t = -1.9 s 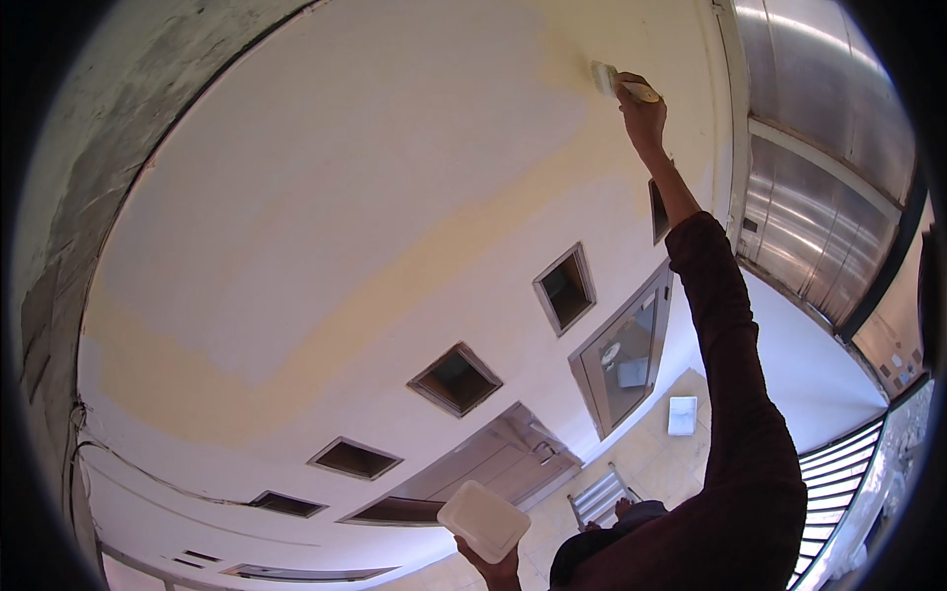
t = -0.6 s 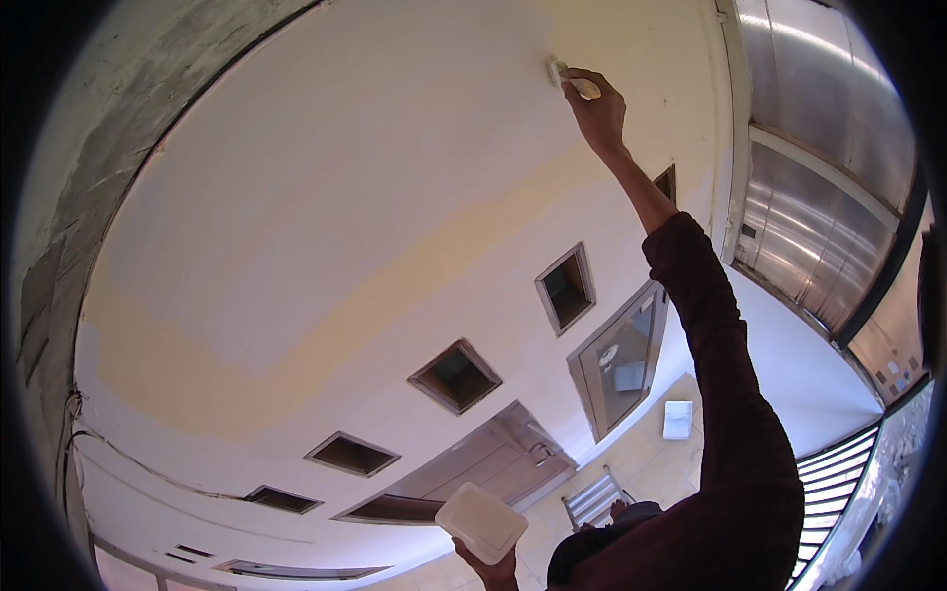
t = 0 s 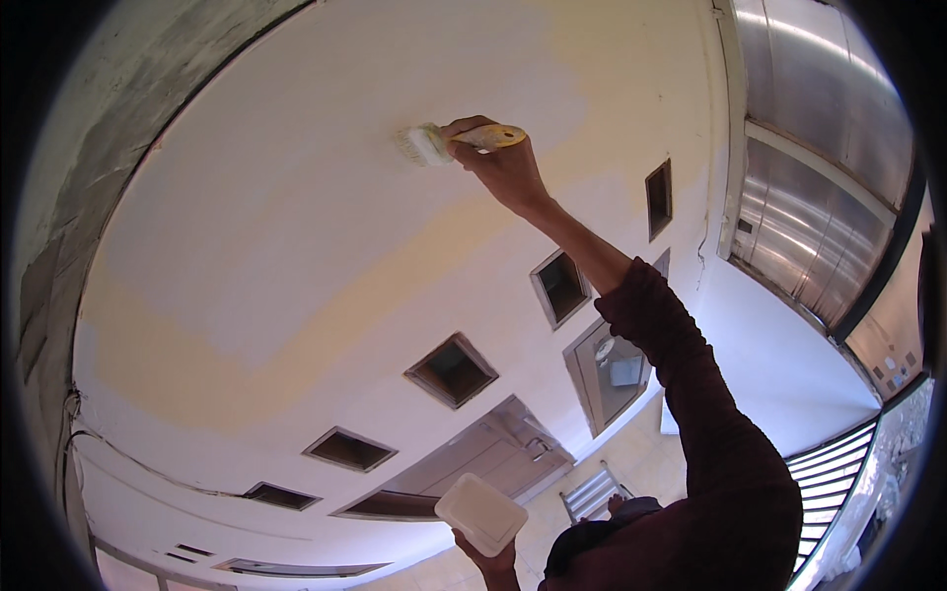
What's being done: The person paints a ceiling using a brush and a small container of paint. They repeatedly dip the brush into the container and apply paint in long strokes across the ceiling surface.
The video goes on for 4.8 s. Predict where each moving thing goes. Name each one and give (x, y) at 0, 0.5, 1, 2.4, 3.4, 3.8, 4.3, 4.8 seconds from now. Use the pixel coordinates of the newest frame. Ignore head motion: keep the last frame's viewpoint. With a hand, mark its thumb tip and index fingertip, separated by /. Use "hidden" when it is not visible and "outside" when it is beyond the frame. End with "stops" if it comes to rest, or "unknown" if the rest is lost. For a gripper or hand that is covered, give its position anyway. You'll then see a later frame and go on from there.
paintbrush with yellow handle: (460, 140) (562, 106) (501, 183) (580, 152) (427, 419) (472, 446) (520, 421) (514, 361)
small white rectangular paint container: (482, 514) (475, 517) (475, 517) (479, 517) (484, 490) (489, 468) (485, 466) (467, 481)
left hand: (448, 533)/(465, 503) (448, 538)/(459, 508) (448, 537)/(460, 507) (447, 535)/(464, 507) (452, 507)/(472, 477) (456, 485)/(478, 454) (451, 485)/(473, 455) (432, 500)/(452, 470)
right hand: (454, 146)/(450, 136) (554, 114)/(552, 101) (501, 187)/(495, 176) (580, 156)/(580, 146) (424, 427)/(418, 416) (472, 454)/(471, 442) (525, 413)/(519, 413) (530, 358)/(518, 346)

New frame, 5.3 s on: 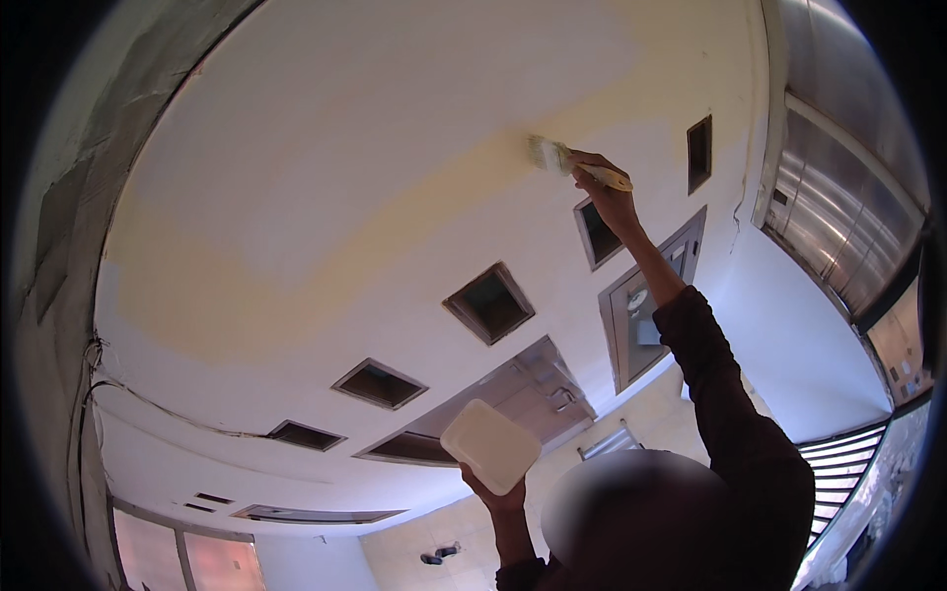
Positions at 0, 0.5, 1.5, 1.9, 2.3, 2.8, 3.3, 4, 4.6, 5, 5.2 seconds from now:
paintbrush with yellow handle: (580, 164) (589, 160) (611, 134) (485, 205) (617, 114) (498, 225) (633, 142) (578, 178) (562, 189) (517, 218) (587, 164)
left hand: (464, 461)/(476, 433) (466, 467)/(476, 441) (457, 472)/(479, 442) (461, 472)/(476, 446) (462, 476)/(477, 449) (466, 474)/(474, 453) (463, 478)/(475, 454) (461, 475)/(480, 447) (485, 468)/(481, 455) stops
right hand: (576, 170)/(571, 157) (586, 167)/(584, 153) (604, 139)/(602, 125) (486, 209)/(477, 194) (612, 119)/(610, 110) (496, 231)/(488, 219) (629, 151)/(627, 140) (579, 183)/(574, 174) (559, 202)/(555, 189) (517, 227)/(510, 217) (583, 172)/(581, 162)

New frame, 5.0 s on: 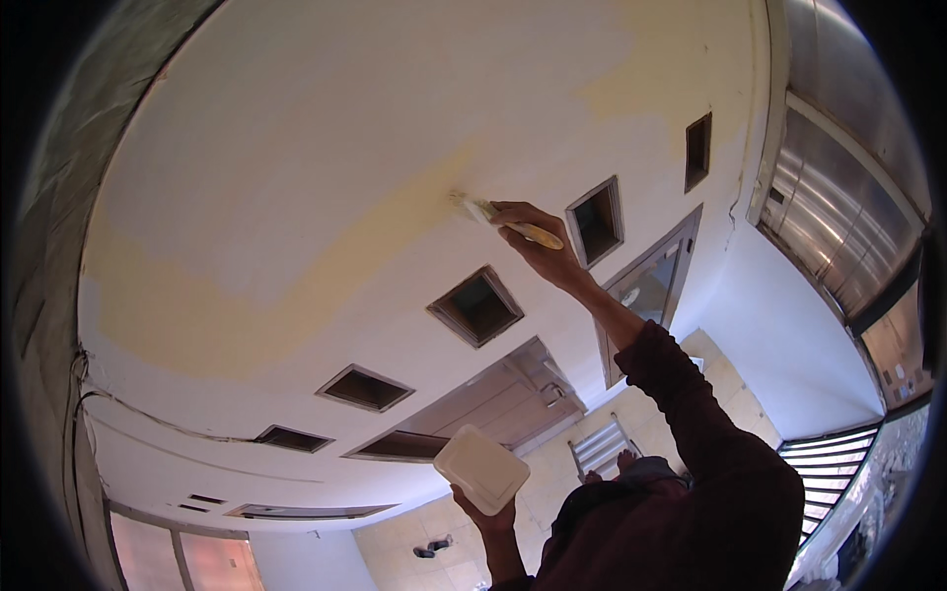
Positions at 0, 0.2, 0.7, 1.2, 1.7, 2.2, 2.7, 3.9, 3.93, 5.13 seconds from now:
paintbrush with yellow handle: (506, 220) (584, 163) (460, 192) (586, 125) (485, 216) (583, 167) (486, 255) (536, 177) (553, 165) (649, 142)
right hand: (506, 230)/(499, 219) (580, 170)/(577, 160) (460, 208)/(451, 196) (587, 126)/(583, 116) (482, 228)/(475, 218) (581, 174)/(578, 160) (490, 268)/(480, 260) (537, 184)/(533, 172) (551, 172)/(546, 161) (644, 147)/(643, 136)

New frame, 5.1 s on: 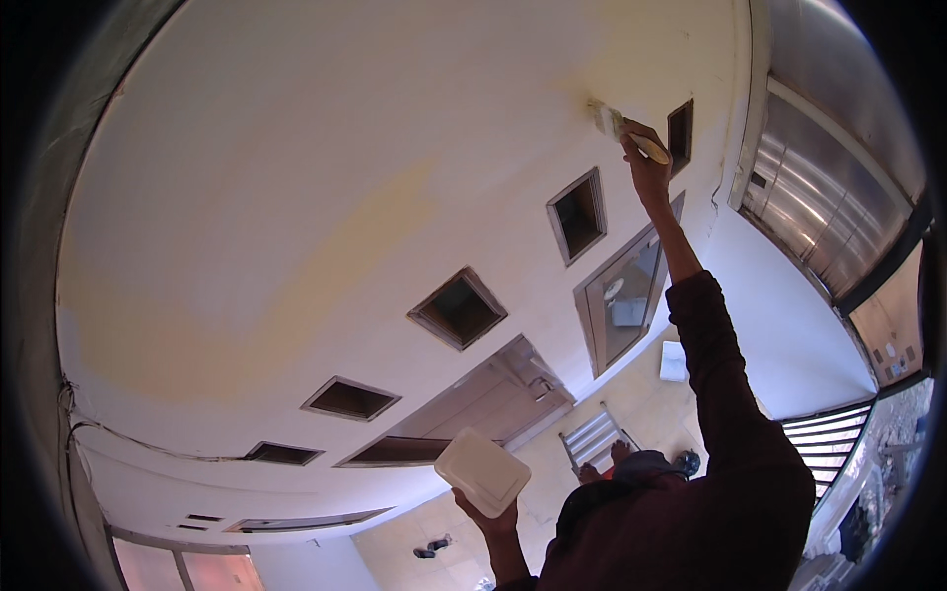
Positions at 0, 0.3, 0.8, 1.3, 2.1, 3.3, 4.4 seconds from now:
paintbrush with yellow handle: (627, 133) (526, 203) (506, 374) (529, 396) (641, 103) (635, 123) (651, 98)
small white rectangular paint container: (482, 473) (484, 468) (501, 448) (521, 422) (495, 453) (490, 460) (491, 467)
left hand: (465, 484)/(462, 463) (456, 482)/(466, 454) (476, 464)/(484, 432) (486, 440)/(510, 407) (468, 466)/(477, 437) (459, 480)/(477, 445) (460, 485)/(476, 451)
right hand: (622, 138)/(622, 127) (521, 214)/(518, 204) (509, 386)/(501, 373) (524, 409)/(527, 394) (634, 108)/(637, 97) (635, 127)/(633, 118) (648, 101)/(649, 94)

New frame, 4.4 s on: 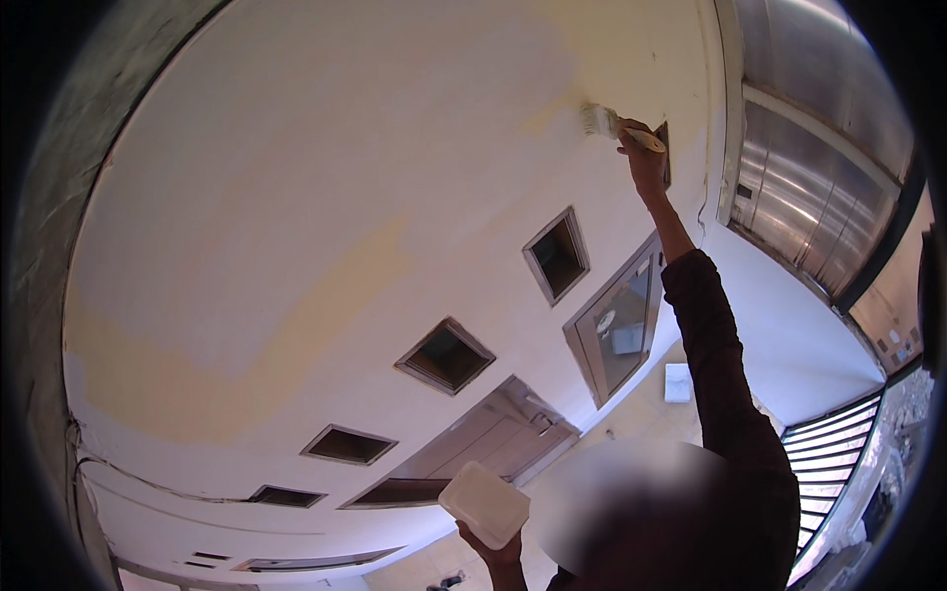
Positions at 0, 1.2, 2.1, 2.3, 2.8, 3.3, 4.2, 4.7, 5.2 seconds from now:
paintbrush with yellow handle: (621, 129) (593, 109) (600, 108) (555, 158) (582, 97) (515, 204) (517, 169) (605, 85) (489, 199)
right hand: (619, 132)/(619, 124) (589, 117)/(590, 105) (596, 118)/(594, 103) (553, 171)/(547, 163) (581, 103)/(577, 92) (512, 216)/(506, 205) (513, 178)/(508, 167) (603, 87)/(600, 80) (484, 209)/(477, 201)

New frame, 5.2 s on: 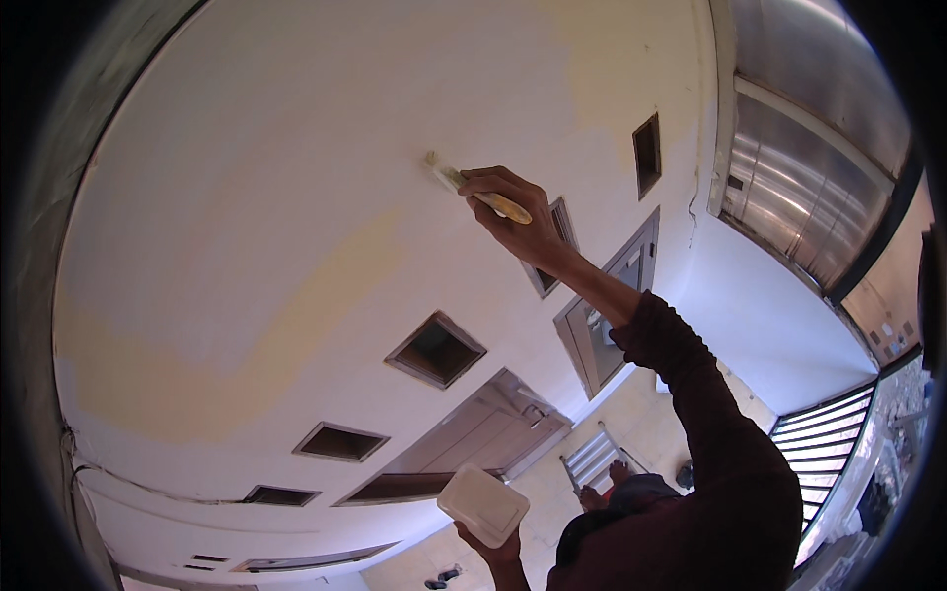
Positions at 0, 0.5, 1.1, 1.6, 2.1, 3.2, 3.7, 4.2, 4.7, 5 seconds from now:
paintbrush with yellow handle: (478, 191) (598, 126) (556, 188) (624, 133) (590, 172) (505, 226) (563, 178) (599, 149) (476, 285) (468, 413)
left hand: (460, 519)/(463, 492) (470, 518)/(460, 499) (484, 517)/(465, 492) (454, 520)/(468, 492) (469, 518)/(468, 490) (477, 523)/(471, 500) (460, 532)/(476, 502) (456, 528)/(472, 499) (462, 525)/(469, 497) (460, 518)/(476, 486)
right hand: (473, 200)/(466, 192) (598, 130)/(595, 122) (553, 199)/(549, 189) (621, 137)/(622, 128) (590, 177)/(585, 167) (507, 237)/(501, 226) (562, 193)/(556, 180) (599, 155)/(598, 145) (475, 299)/(467, 285) (467, 417)/(462, 402)

